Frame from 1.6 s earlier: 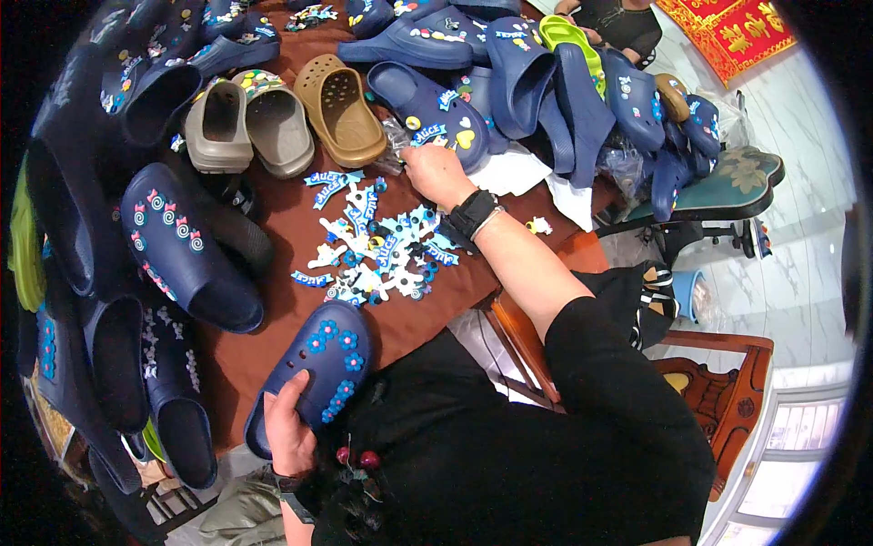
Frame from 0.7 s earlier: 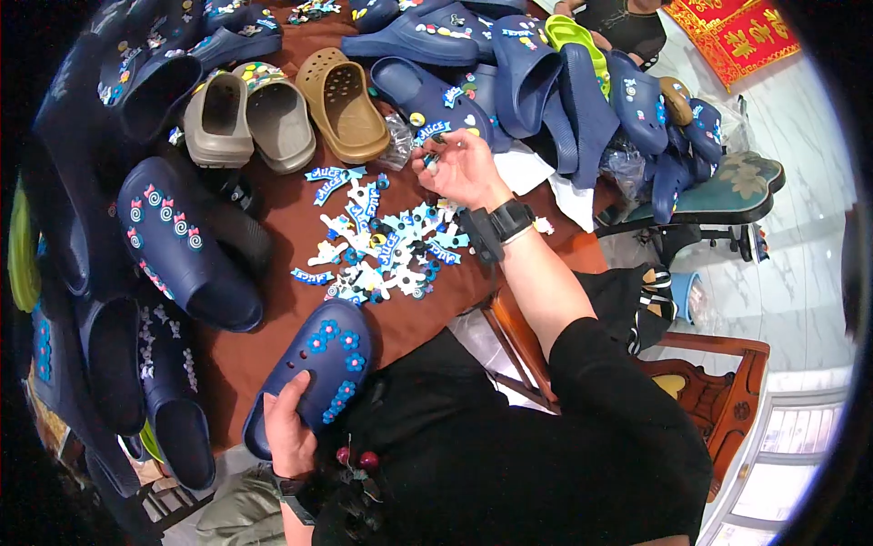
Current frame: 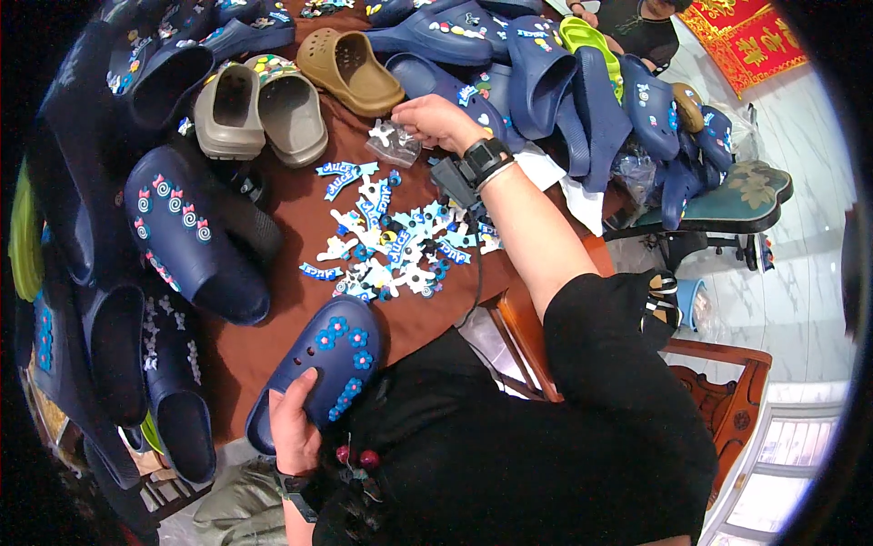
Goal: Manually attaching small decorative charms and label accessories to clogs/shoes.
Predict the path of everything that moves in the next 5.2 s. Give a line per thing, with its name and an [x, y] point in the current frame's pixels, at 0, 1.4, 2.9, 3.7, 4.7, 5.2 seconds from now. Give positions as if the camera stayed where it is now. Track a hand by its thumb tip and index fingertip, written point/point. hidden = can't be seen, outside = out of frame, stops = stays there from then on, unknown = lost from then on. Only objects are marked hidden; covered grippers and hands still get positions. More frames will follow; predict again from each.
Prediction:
small clear plastic bag: [393, 142] [502, 50] hidden [505, 96] stops
right hand: [396, 118]/[390, 122] [527, 77]/[528, 72] [378, 46]/[374, 60] [387, 129]/[380, 123] [415, 172]/[411, 169] [488, 209]/[487, 201]

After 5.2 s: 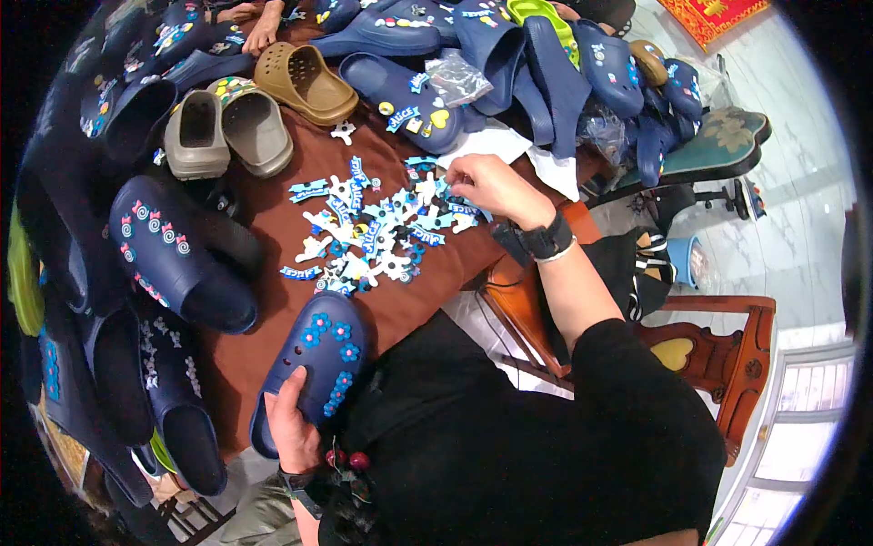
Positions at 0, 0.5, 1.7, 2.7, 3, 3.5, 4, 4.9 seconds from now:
navy clog with blue flower charms: [314, 366] [317, 365] [316, 345] [311, 365] [311, 368] [304, 372] stops
left hand: [298, 371]/[297, 358] [294, 369]/[295, 355] [277, 373]/[290, 361] [273, 372]/[287, 360] [272, 376]/[282, 364] [264, 378]/[277, 364] [266, 380]/[279, 366] [277, 385]/[285, 369]
right hand: [456, 189]/[454, 182] [434, 258]/[439, 242] [377, 322]/[368, 296] [400, 244]/[391, 225] [408, 215]/[402, 198] [405, 270]/[395, 256] [419, 241]/[415, 226] [343, 252]/[338, 241]

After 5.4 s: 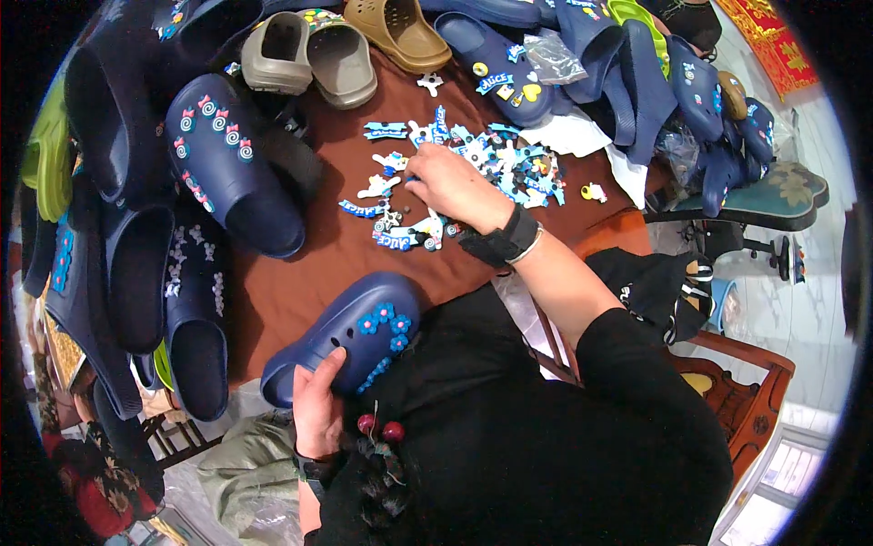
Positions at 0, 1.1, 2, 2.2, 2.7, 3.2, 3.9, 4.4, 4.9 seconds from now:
navy clog with blue flower charms: [349, 337] [335, 337] [334, 337] [335, 336] [363, 326] stops
left hand: [337, 352]/[337, 333] [362, 331]/[357, 308] [366, 336]/[357, 311] [366, 333]/[358, 309] [360, 325]/[355, 306] [356, 322]/[346, 310] [359, 324]/[353, 308] [362, 323]/[355, 310] [366, 324]/[361, 310]
right hand: [413, 185]/[415, 176] [378, 320]/[378, 311] [373, 311]/[365, 300] [367, 308]/[358, 291] [394, 255]/[398, 233] [376, 228]/[385, 174] [505, 178]/[525, 154] [454, 180]/[455, 173] [453, 27]/[448, 25]

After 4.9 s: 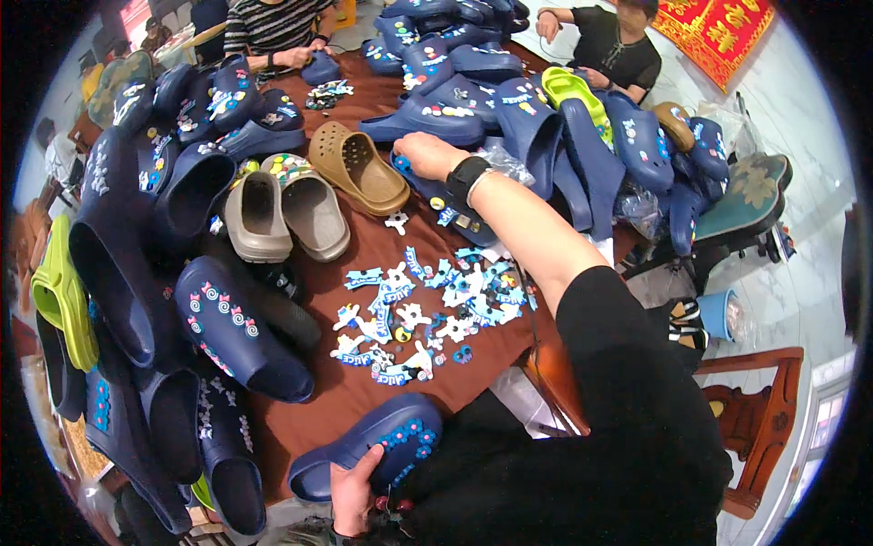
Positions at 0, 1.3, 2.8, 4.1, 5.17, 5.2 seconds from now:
navy clog with blue flower charms: [372, 445] [372, 446] [360, 466] [363, 468] [368, 458] [368, 457]
blue flower charm: [401, 162] [440, 301] [363, 457] hidden hidden hidden
left hand: [378, 448]/[371, 437] [372, 442]/[370, 435] [341, 460]/[350, 454] [366, 445]/[375, 443] [370, 459]/[373, 464] [372, 462]/[374, 468]
right hand: [405, 156]/[400, 153] [443, 308]/[438, 298] [370, 451]/[360, 445] [352, 436]/[346, 428] [380, 453]/[339, 430] [381, 453]/[338, 430]

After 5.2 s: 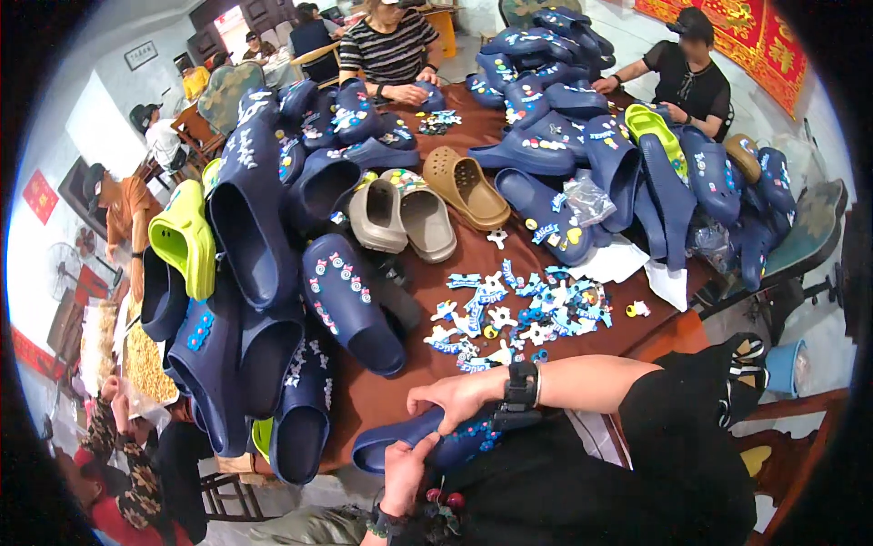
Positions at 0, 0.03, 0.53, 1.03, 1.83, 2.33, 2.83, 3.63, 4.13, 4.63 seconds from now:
grey clog with colorful charms: [423, 217] [423, 217] [423, 217] [423, 217] [422, 215] [452, 211] [463, 94] [481, 98] stops
grey clog with colorful charms: [378, 214] [378, 214] [378, 214] [378, 214] [378, 214] [378, 214] [452, 159] [459, 132] [479, 126] [479, 126]
navy clog with small charms: [323, 188] [323, 188] [323, 188] [323, 188] [323, 188] [323, 188] [323, 188] [323, 188] [323, 188] [402, 192]
left hand: [436, 437]/[436, 444] [436, 441]/[436, 448] [438, 437]/[440, 437] [442, 443]/[441, 438] [434, 418]/[425, 441] [432, 419]/[432, 435] [432, 417]/[428, 435] [431, 417]/[424, 440] [433, 422]/[431, 435] [429, 425]/[430, 437]
right hand: [446, 434]/[414, 409] [447, 434]/[414, 408] [448, 437]/[421, 405] [448, 439]/[421, 409] [429, 242]/[440, 240] [485, 219]/[472, 222] [530, 108]/[503, 116] [486, 117]/[479, 118] [456, 129]/[464, 136] [445, 223]/[428, 189]

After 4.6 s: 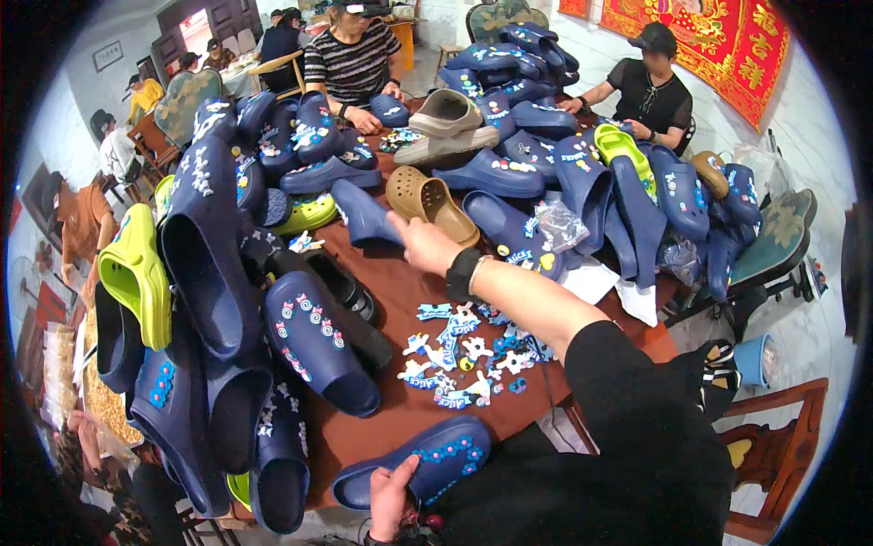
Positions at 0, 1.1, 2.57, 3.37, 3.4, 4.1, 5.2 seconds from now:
navy clog with blue flower charms: [419, 464] [422, 463] [431, 329] [350, 243] stops
navy clog with small charms: [368, 218] [389, 260] [389, 248] stops
navy clog with Alice label and yellow heart: [514, 236] [514, 236] [514, 236] [514, 236] [514, 236] [514, 236] [557, 257]
left hand: [413, 463]/[415, 474] [401, 451]/[410, 452] [395, 420]/[425, 398] [380, 464]/[394, 450] [380, 463]/[395, 450] [389, 456]/[404, 445] [408, 454]/[417, 438]
right hand: [411, 249]/[394, 213] [411, 272]/[420, 252] [473, 384]/[463, 353] [361, 270]/[366, 251] [361, 272]/[368, 247] [548, 242]/[553, 231] [604, 255]/[596, 254]

